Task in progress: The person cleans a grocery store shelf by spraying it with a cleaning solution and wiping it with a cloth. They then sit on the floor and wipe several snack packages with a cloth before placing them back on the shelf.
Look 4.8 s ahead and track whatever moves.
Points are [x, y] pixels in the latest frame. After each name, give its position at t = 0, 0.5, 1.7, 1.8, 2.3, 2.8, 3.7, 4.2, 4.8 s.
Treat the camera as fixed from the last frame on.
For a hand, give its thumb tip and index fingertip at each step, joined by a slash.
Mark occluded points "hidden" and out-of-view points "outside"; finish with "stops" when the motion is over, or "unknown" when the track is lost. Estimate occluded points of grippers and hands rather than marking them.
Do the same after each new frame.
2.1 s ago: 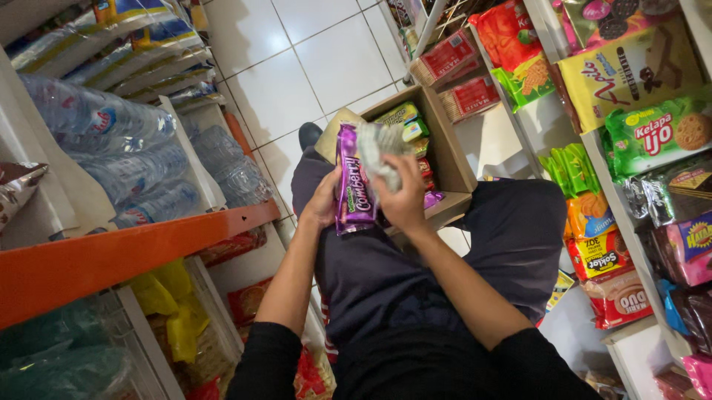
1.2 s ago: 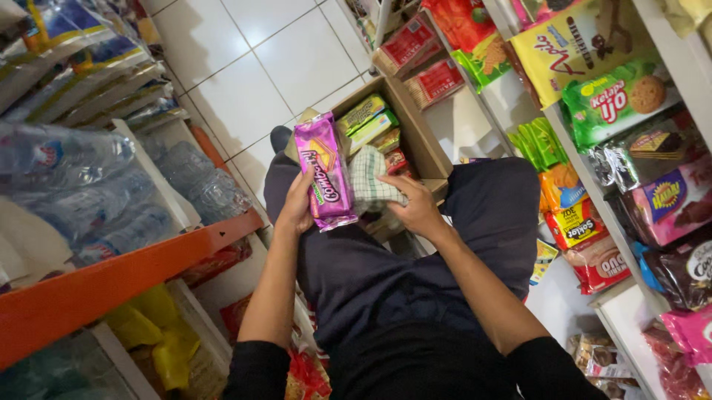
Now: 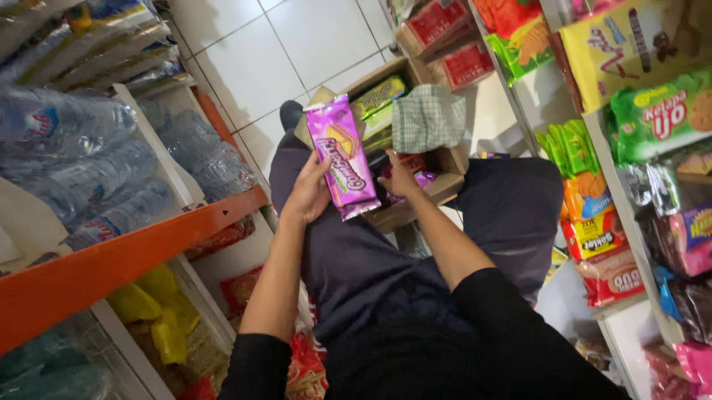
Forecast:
purple Comberry snack pack: [342, 158] [335, 155] [318, 173] [320, 170] [330, 170] [332, 169] [395, 173] [526, 143] outside
black barcode scanner: [379, 164] [374, 165] [381, 175] [374, 177] [377, 173] [374, 174] [433, 171] [586, 160] outside
left hand: [328, 158]/[334, 140] [320, 158]/[329, 140] [317, 151]/[337, 145] [323, 151]/[341, 146] [314, 146]/[346, 154] [319, 145]/[346, 153] [381, 151]/[375, 134] [512, 165]/[483, 93] outside
right hand: [369, 176]/[380, 136] [358, 175]/[368, 142] [367, 193]/[364, 177] [360, 197]/[358, 181] [373, 192]/[377, 171] [377, 191]/[375, 168] [406, 189]/[421, 165] [534, 175]/[564, 142] outside

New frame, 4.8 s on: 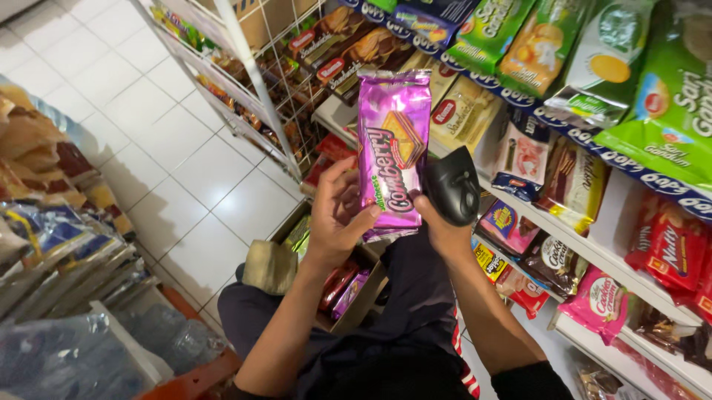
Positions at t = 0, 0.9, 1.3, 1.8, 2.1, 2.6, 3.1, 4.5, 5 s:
purple Comberry snack pack: [393, 153] outside outside outside outside hidden hidden hidden hidden
black barcode scanner: [453, 187] [474, 95] [458, 78] [437, 56] [437, 71] [348, 191] [350, 245] [348, 247] [341, 238]
left hand: [378, 209]/[356, 158] [427, 50]/[392, 15] outside [418, 4]/outside [405, 13]/outside [312, 202]/[313, 202] [320, 269]/[312, 268] [316, 262]/[316, 259] [324, 253]/[316, 239]
right hand: [418, 200]/[433, 171] [429, 105]/[451, 86] [417, 88]/[435, 68] [399, 79]/[468, 5] [400, 90]/[473, 18] [332, 205]/[332, 192] [337, 253]/[338, 250] [339, 257]/[347, 249] [332, 245]/[343, 239]

